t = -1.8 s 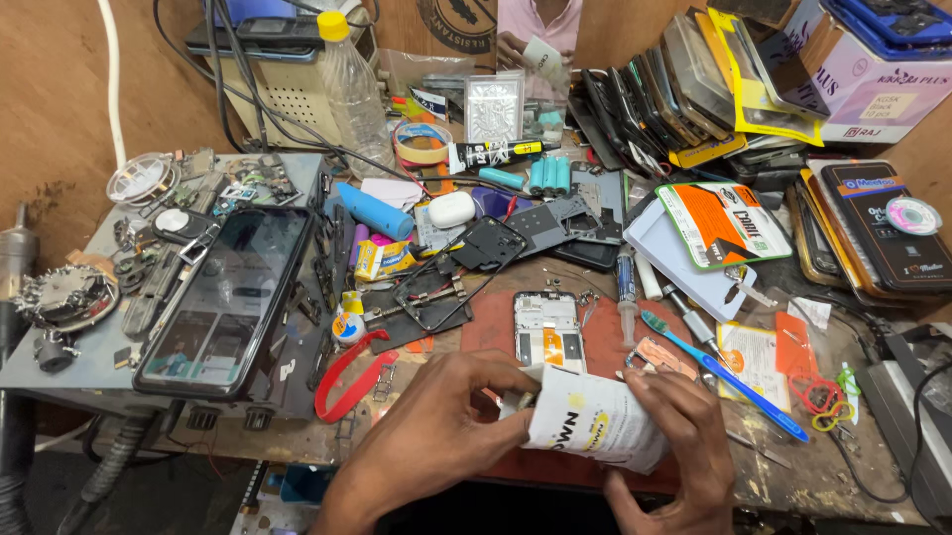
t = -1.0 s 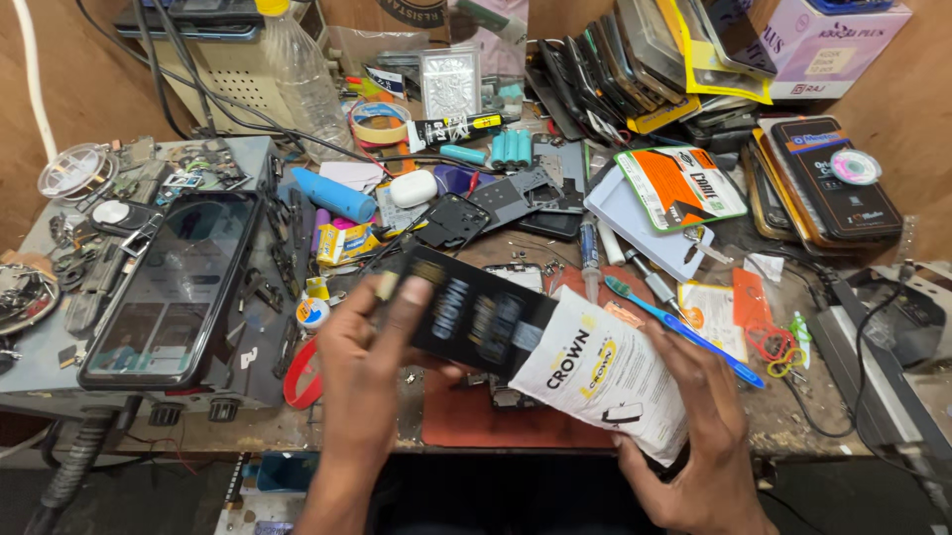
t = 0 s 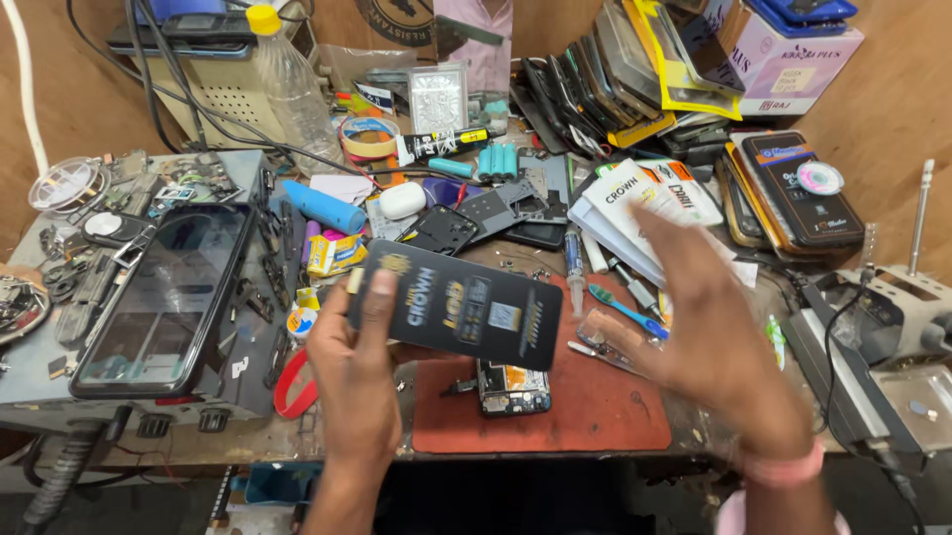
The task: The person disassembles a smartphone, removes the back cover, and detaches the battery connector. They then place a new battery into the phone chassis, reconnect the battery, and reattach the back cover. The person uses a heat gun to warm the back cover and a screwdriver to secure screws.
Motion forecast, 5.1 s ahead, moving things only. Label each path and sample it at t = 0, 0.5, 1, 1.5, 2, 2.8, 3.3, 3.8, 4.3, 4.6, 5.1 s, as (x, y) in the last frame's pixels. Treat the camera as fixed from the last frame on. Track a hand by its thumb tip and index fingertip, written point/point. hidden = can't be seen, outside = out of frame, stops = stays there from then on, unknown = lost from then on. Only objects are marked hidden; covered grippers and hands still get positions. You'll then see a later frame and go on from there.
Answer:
white Crown packaging pouch: (637, 213) (671, 236) stops
replacement LCD screen with green back: (460, 305) (512, 325) (572, 326) (573, 358) (585, 337) (576, 305) (614, 296) (562, 290) (571, 293) (544, 288) (562, 291)
left hand: (377, 282)/(400, 273) (476, 293)/(478, 293) (492, 342)/(486, 358) (498, 362)/(497, 372) (496, 361)/(491, 365) (523, 340)/(535, 313) (521, 409)/(509, 377) (530, 342)/(531, 325) (544, 336)/(542, 326) (522, 324)/(515, 311) (490, 312)/(483, 308)
right hand: (588, 329)/(639, 212) (523, 387)/(553, 285) (521, 379)/(581, 308) (521, 398)/(575, 316) (522, 398)/(573, 314) (555, 368)/(551, 305) (597, 327)/(577, 286) (552, 330)/(543, 318) (551, 333)/(537, 299) (554, 322)/(550, 276) (569, 318)/(567, 272)

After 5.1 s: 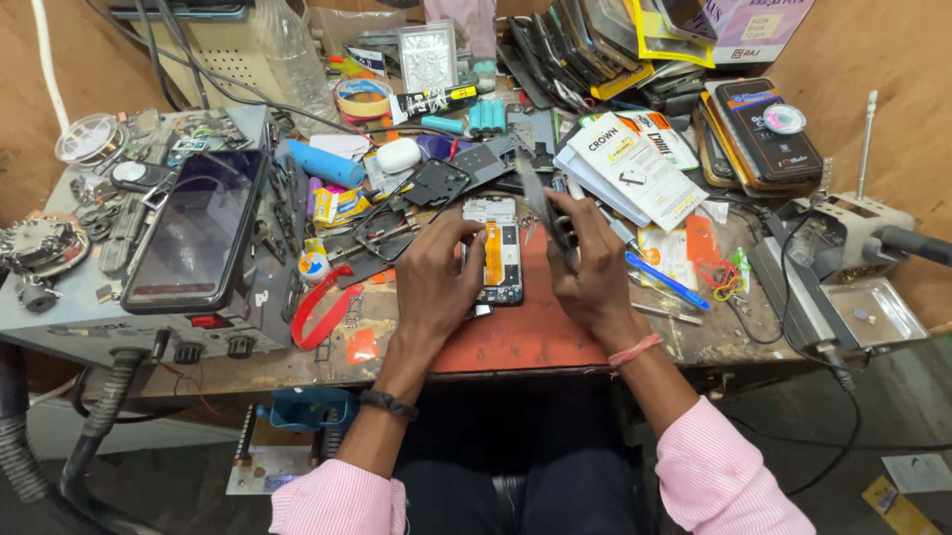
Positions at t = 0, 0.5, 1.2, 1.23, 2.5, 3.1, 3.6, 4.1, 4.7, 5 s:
replacement LCD screen with green back: (544, 213) (557, 206) (578, 213) (577, 214) (577, 224) (609, 201) (600, 203) stops
left hand: (482, 236)/(476, 233) (481, 240)/(476, 237) (479, 248)/(472, 244) (480, 248)/(473, 244) (481, 252)/(480, 228) (308, 199)/(260, 145) (276, 226)/(237, 165) (280, 210)/(219, 143) (435, 243)/(420, 186) (475, 278)/(473, 239)
right hand: (552, 237)/(549, 194) (556, 226)/(563, 196) (570, 239)/(568, 208) (569, 239)/(568, 208) (563, 234)/(562, 211) (584, 227)/(573, 207) stops

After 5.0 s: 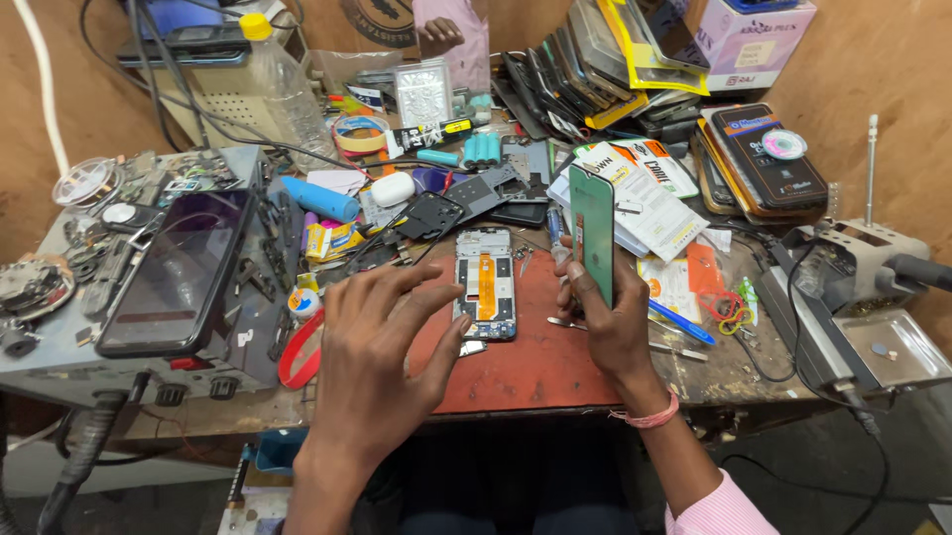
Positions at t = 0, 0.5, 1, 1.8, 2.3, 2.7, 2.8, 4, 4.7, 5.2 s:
replacement LCD screen with green back: (592, 238) (592, 242) (591, 241) (594, 238) (602, 246) (631, 266) (626, 265) (722, 195) (672, 234) (650, 248)
phone chassis with orange flex cable: (485, 284) (485, 284) (485, 284) (485, 284) (489, 284) (483, 269) (483, 271) (460, 278) stops
left hand: (455, 324)/(450, 285) (266, 275)/(201, 215) (281, 284)/(221, 223) (403, 319)/(385, 283) (490, 295)/(454, 262) (499, 306)/(457, 249) (496, 302)/(460, 241) (444, 324)/(476, 250) stops
right hand: (573, 265)/(565, 243) (571, 269)/(564, 246) (571, 268)/(563, 246) (570, 269)/(563, 246) (623, 272)/(577, 246) (648, 286)/(602, 260) (644, 287)/(601, 260) (710, 259)/(663, 194) (659, 277)/(637, 222) (639, 291)/(626, 237)

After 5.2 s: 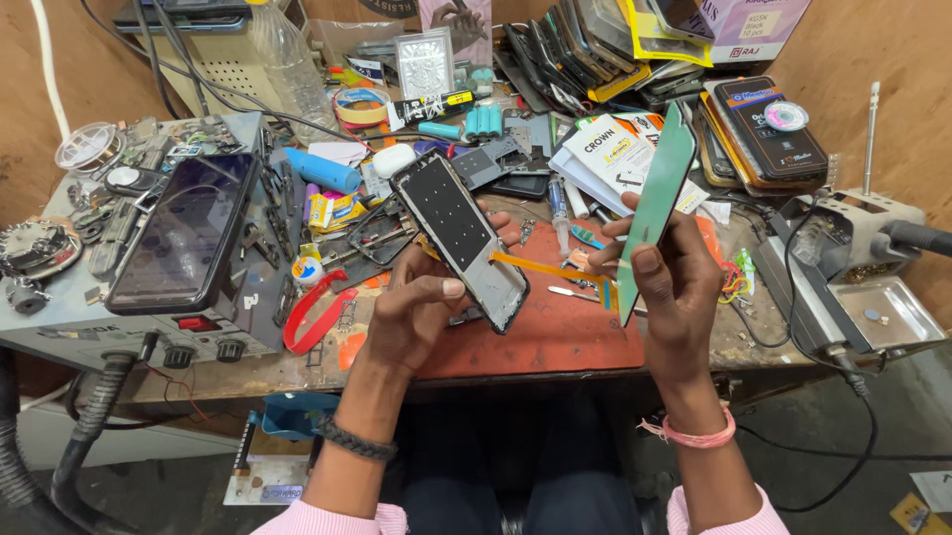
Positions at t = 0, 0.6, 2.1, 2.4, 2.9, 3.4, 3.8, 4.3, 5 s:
replacement LCD screen with green back: (654, 211) (599, 228) (529, 276) (529, 276) (531, 279) (534, 279) (532, 277) (527, 277) (502, 252)
phone chassis with orange flex cable: (461, 242) (496, 248) (513, 272) (513, 273) (518, 275) (515, 272) (518, 274) (515, 275) (503, 256)
left hand: (452, 291)/(486, 215) (499, 303)/(504, 224) (520, 346)/(530, 267) (516, 348)/(527, 263) (521, 348)/(532, 260) (518, 344)/(525, 266) (514, 346)/(526, 261) (514, 352)/(529, 260) (436, 242)/(436, 223)
right hand: (644, 252)/(630, 203) (583, 261)/(586, 209) (521, 332)/(542, 251) (520, 329)/(541, 252) (520, 324)/(542, 255) (522, 325)/(541, 256) (519, 326)/(543, 257) (513, 327)/(545, 254) (580, 285)/(606, 238)

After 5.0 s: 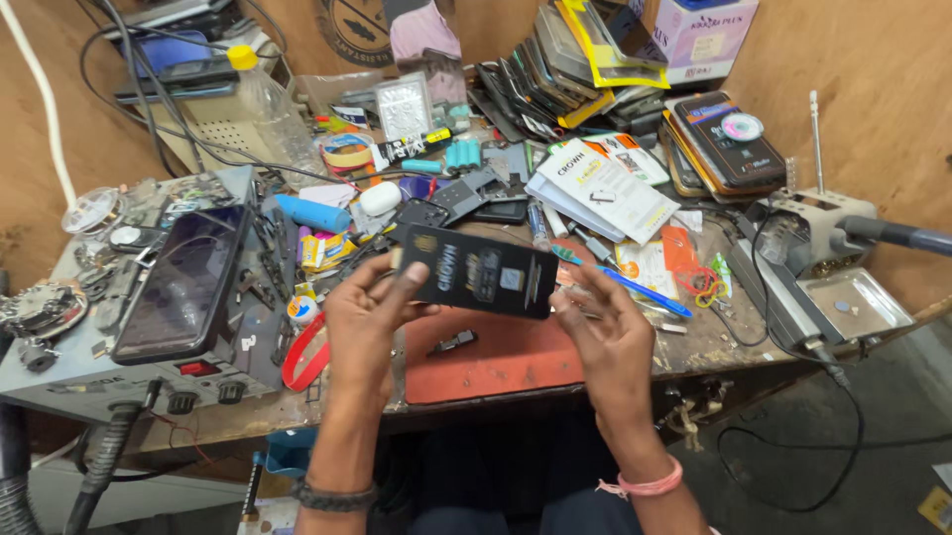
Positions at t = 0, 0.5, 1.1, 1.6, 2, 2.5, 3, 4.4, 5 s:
replacement LCD screen with green back: (478, 273) (476, 274) (486, 289) (491, 301) (493, 305) (508, 305) (522, 314) (558, 280) (561, 287)
phone chassis with orange flex cable: (478, 276) (476, 277) (486, 278) (491, 287) (493, 286) (507, 292) (521, 300) (537, 279) (536, 280)
left hand: (417, 269)/(417, 252) (413, 283)/(409, 261) (417, 306)/(407, 282) (418, 317)/(408, 295) (423, 325)/(409, 294) (462, 321)/(453, 287) (477, 330)/(465, 296) (545, 325)/(517, 283) (534, 324)/(523, 289)
right hand: (549, 297)/(572, 253) (555, 294)/(546, 271) (567, 299)/(570, 260) (586, 302)/(589, 268) (588, 299)/(591, 264) (587, 304)/(595, 261) (564, 311)/(591, 284) (570, 275)/(525, 267) (585, 275)/(534, 280)

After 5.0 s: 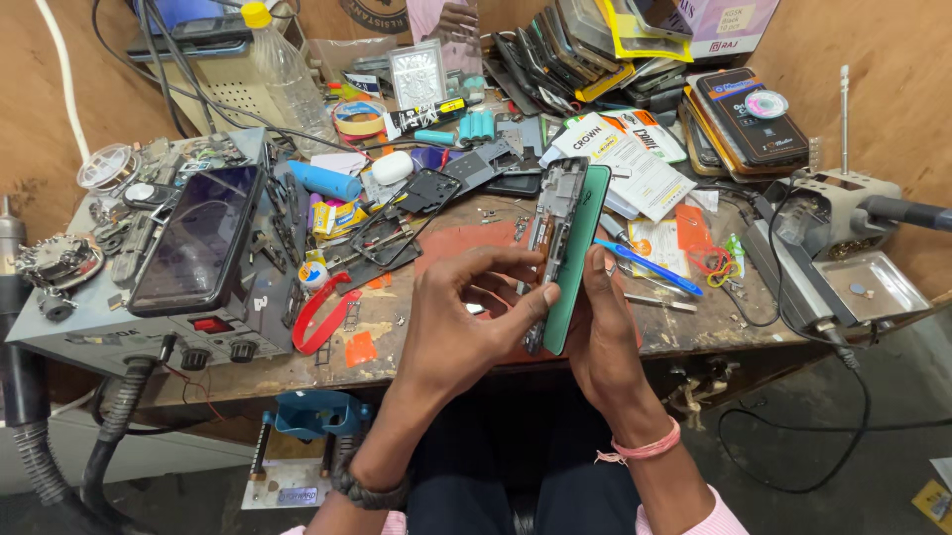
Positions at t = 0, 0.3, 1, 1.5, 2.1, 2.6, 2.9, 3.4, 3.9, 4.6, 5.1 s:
replacement LCD screen with green back: (576, 259) (577, 260) (561, 262) (582, 258) (504, 340) (620, 303) (692, 284) (594, 294) (566, 277) (541, 282) (542, 289)
phone chassis with orange flex cable: (552, 250) (556, 259) (559, 262) (581, 258) (504, 341) (620, 303) (692, 284) (594, 294) (566, 277) (541, 282) (542, 289)
phone motherboard with copper shielding: hidden hidden hidden hidden (578, 261) (580, 259) (582, 258) (478, 274) (467, 256) (514, 200) (529, 225)
small silver and black phone part: (474, 309) (474, 309) (474, 309) (459, 312) (456, 307) (453, 303) (453, 303) (453, 303) (453, 303) (453, 303) hidden
left hand: (548, 293)/(537, 259) (561, 301)/(542, 262) (462, 258)/(460, 242) (464, 321)/(460, 295) (441, 246)/(442, 228) (566, 268)/(574, 251) (568, 275)/(564, 245) (454, 283)/(466, 262) (470, 274)/(464, 242) (511, 232)/(513, 175) (520, 254)/(530, 202)
right hand: (602, 247)/(549, 251) (594, 254)/(538, 245) (601, 238)/(542, 231) (632, 240)/(554, 234) (546, 308)/(479, 321) (682, 285)/(596, 270) (757, 275)/(676, 248) (653, 269)/(571, 265) (623, 247)/(546, 251) (594, 261)/(523, 272) (591, 268)/(523, 281)

